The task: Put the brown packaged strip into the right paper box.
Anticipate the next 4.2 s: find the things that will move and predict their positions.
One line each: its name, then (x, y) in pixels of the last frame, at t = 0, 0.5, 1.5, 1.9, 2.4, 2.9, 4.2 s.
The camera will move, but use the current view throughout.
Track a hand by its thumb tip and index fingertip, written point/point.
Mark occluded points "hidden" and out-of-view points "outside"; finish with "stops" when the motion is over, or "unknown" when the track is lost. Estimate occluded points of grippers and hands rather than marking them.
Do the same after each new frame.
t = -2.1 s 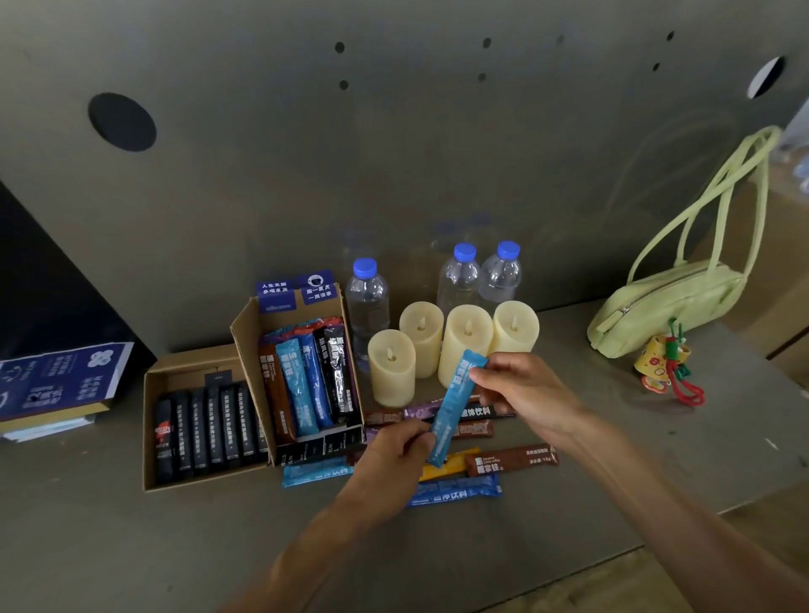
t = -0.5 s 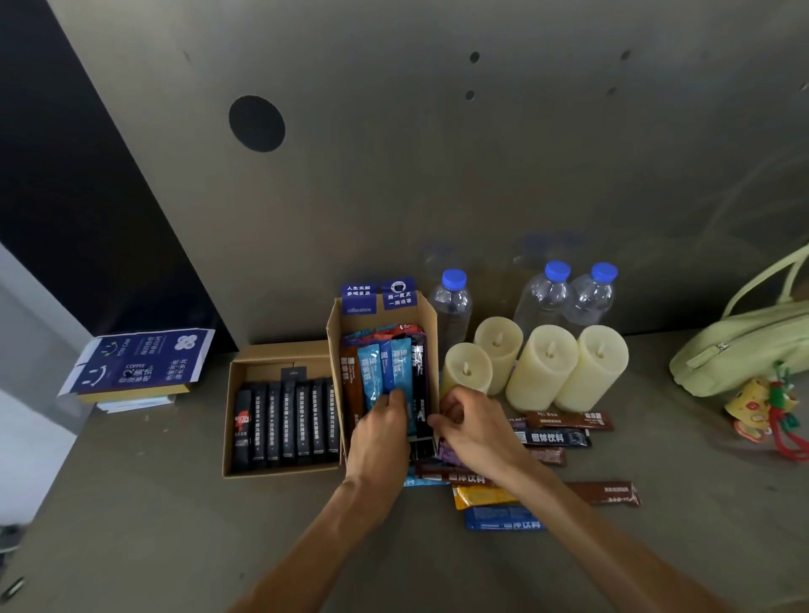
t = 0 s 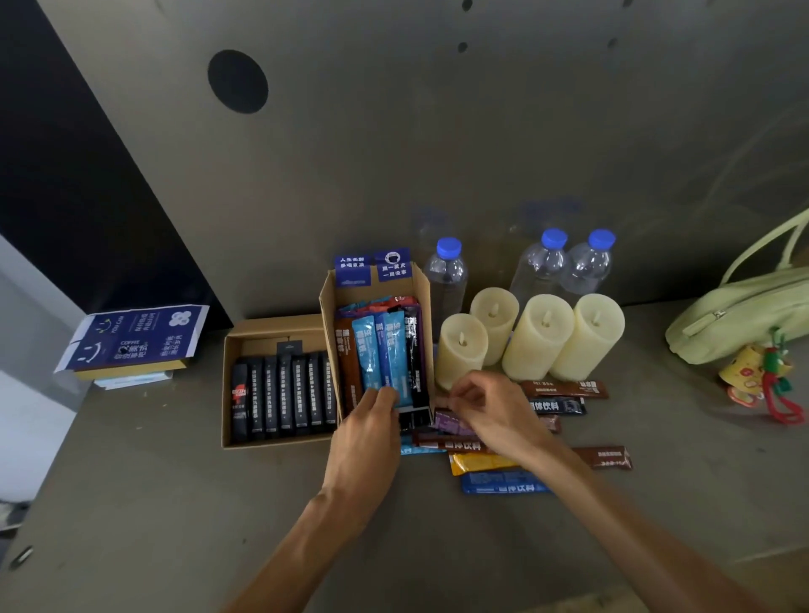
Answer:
yellow packaged strip: (483, 464) (496, 457) (500, 427) (489, 421) (414, 361) stops
left hand: (389, 412)/(397, 405) (457, 518)/(473, 472) (487, 463)/(476, 454) (483, 457)/(491, 455) (407, 390)/(411, 390) (416, 382)/(410, 367) (549, 463)/(548, 455)
right hand: (448, 402)/(450, 402) (539, 447)/(539, 440) (543, 416)/(537, 399) (503, 410)/(495, 404) (430, 400)/(428, 392) (434, 399)/(429, 395) (629, 458)/(623, 447)

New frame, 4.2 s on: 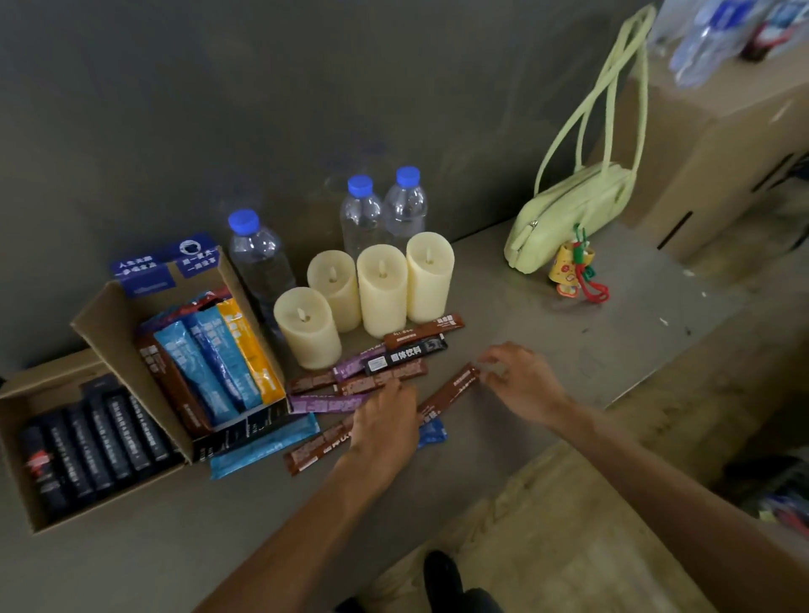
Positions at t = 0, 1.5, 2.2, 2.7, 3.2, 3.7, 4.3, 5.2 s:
brown packaged strip: (444, 396) (111, 380) (96, 362) (106, 368) (80, 402) stops
brown packaged strip: (324, 446) (324, 446) (324, 446) (324, 446) (324, 446) (342, 434) (307, 446) (215, 371)
left hand: (415, 405)/(415, 398) (206, 375)/(187, 350) (234, 402)/(203, 342) (242, 411)/(202, 353) (247, 423)/(238, 394) (309, 460)/(308, 447) (253, 470)/(263, 471) (230, 373)/(223, 368)
right hand: (484, 374)/(479, 366) (272, 394)/(267, 386) (277, 392)/(268, 382) (279, 394)/(270, 380) (337, 392)/(322, 384) (373, 426)/(359, 404) (351, 398)/(345, 410) (282, 410)/(291, 403)

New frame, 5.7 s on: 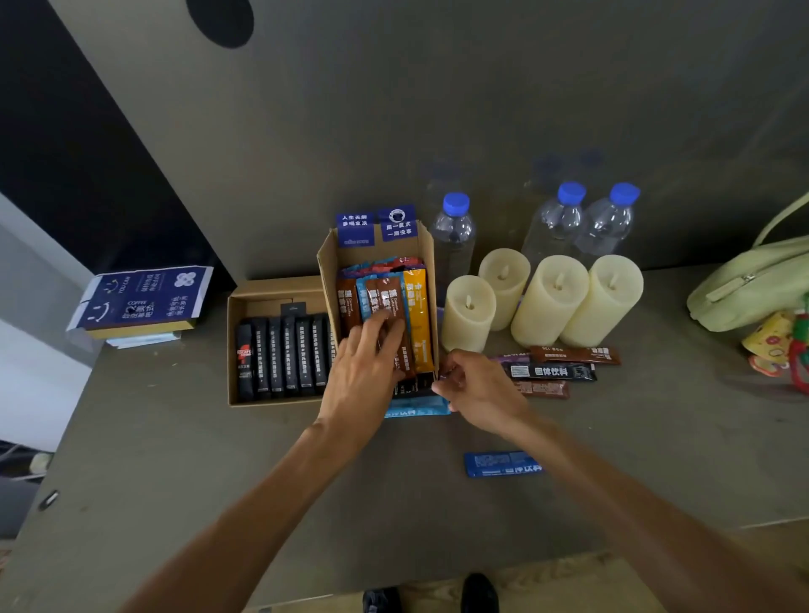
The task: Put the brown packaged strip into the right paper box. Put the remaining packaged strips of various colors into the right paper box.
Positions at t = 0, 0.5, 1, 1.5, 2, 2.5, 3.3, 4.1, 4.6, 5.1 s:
dark blue packaged strip: (506, 464) (506, 464) (506, 464) (506, 464) (506, 464) (530, 463) (494, 400) (413, 325) (414, 324) (418, 318)
left hand: (397, 380)/(394, 325) (398, 369)/(403, 327) (401, 372)/(404, 332) (402, 373)/(403, 332) (406, 373)/(408, 343) (509, 468)/(503, 441) (453, 393)/(451, 344) (410, 330)/(405, 325) (417, 367)/(411, 309) (413, 369)/(414, 308)
right hand: (433, 383)/(440, 380) (431, 384)/(438, 379) (431, 382)/(437, 377) (431, 384)/(437, 377) (442, 383)/(447, 377) (553, 461)/(550, 442) (518, 426)/(509, 412) (440, 395)/(442, 379) (425, 373)/(432, 372) (428, 364)/(437, 358)

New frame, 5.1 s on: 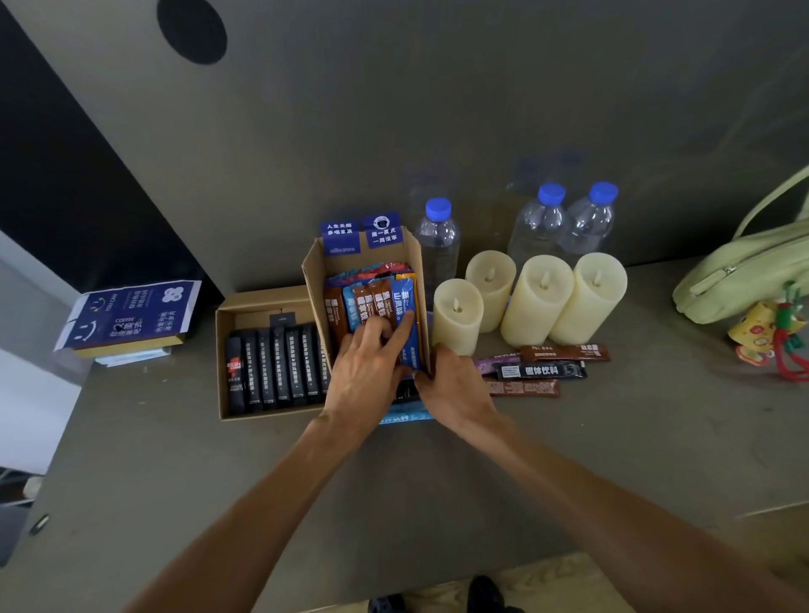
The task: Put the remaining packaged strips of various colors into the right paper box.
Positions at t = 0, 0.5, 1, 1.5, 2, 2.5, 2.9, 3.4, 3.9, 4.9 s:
black packaged strip: (542, 370) (542, 370) (537, 371) (547, 375) (564, 368) (444, 369) (360, 338) stops
left hand: (404, 374)/(403, 314) (402, 376)/(400, 315) (413, 361)/(405, 317) (508, 392)/(523, 367) (535, 339)/(535, 333) (420, 322)/(420, 310) (332, 338)/(309, 324) (354, 341)/(317, 321) (354, 339)/(317, 317) (396, 441)/(393, 443)
right hand: (418, 369)/(427, 363) (421, 388)/(428, 384) (571, 376)/(559, 365) (580, 378)/(573, 369) (588, 393)/(588, 401) (458, 395)/(465, 405) (378, 367)/(375, 377) (369, 372)/(376, 369) (363, 365)/(368, 358) (467, 413)/(471, 401)

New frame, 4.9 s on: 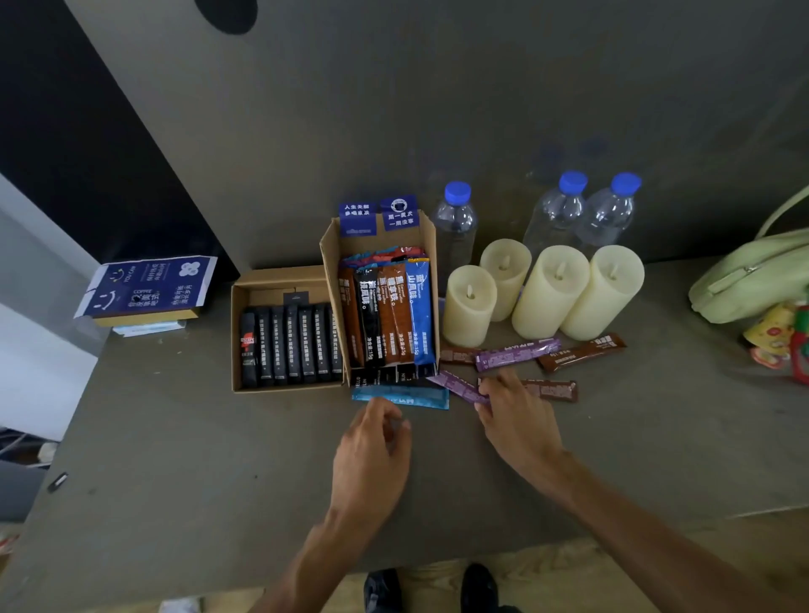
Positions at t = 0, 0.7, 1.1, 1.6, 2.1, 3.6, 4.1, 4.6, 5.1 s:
purple packaged strip: (463, 388) (489, 432) (506, 440) (488, 416) (418, 372) (339, 321) (337, 323) (347, 322) (347, 322)
light blue packaged strip: (401, 397) (401, 397) (401, 397) (401, 397) (401, 397) (401, 397) (401, 397) (405, 398) (412, 424)
left hand: (404, 421)/(401, 423) (449, 453)/(454, 436) (477, 436)/(482, 416) (473, 447)/(481, 456) (418, 419)/(416, 430) (362, 358)/(339, 355) (361, 359)/(336, 360) (359, 403)/(342, 407) (380, 438)/(375, 410)
right hand: (475, 398)/(479, 387) (517, 457)/(515, 457) (523, 444)/(513, 434) (488, 395)/(489, 399) (412, 381)/(415, 382) (360, 339)/(368, 341) (362, 340)/(372, 344) (422, 405)/(429, 398) (444, 429)/(440, 424)

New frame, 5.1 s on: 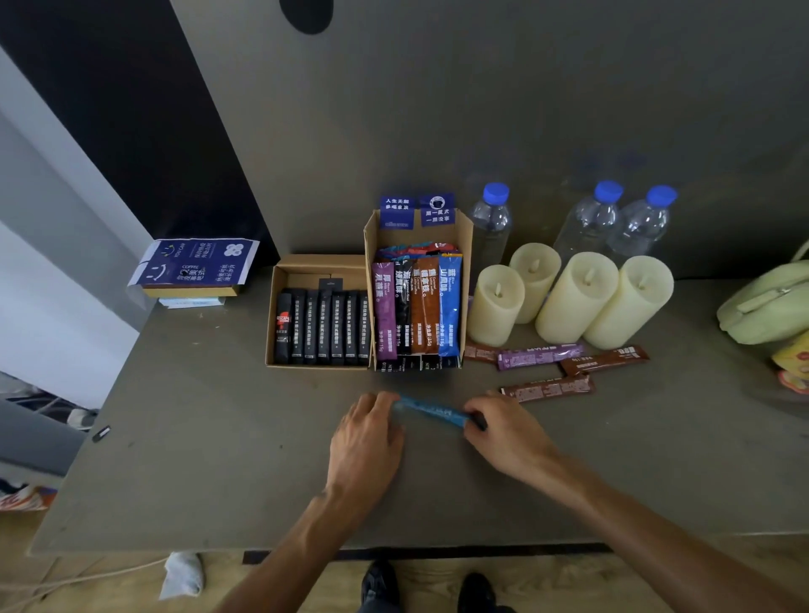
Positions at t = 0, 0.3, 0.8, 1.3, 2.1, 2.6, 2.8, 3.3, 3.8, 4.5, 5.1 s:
light blue packaged strip: (432, 412) (451, 414) (453, 410) (424, 372) (430, 309) (419, 294) (420, 287) (420, 285) (419, 310) stops
brown packaged strip: (546, 389) (546, 389) (546, 389) (546, 389) (546, 389) (546, 389) (546, 389) (546, 389) (546, 389) (563, 389) (580, 382)
left hand: (402, 422)/(399, 395) (423, 419)/(419, 416) (415, 390)/(419, 406) (423, 373)/(421, 374) (432, 319)/(419, 287) (424, 358)/(424, 308) (416, 357)/(424, 309) (413, 359)/(425, 307) (484, 365)/(495, 353) (524, 397)/(531, 388) (553, 405)/(551, 403)
right hand: (463, 420)/(459, 415) (490, 402)/(484, 412) (480, 426)/(484, 424) (443, 406)/(446, 404) (460, 359)/(465, 365) (457, 358)/(463, 362) (458, 358)/(464, 363) (456, 359)/(462, 361) (512, 371)/(507, 371) (592, 416)/(587, 388) (607, 370)/(600, 371)

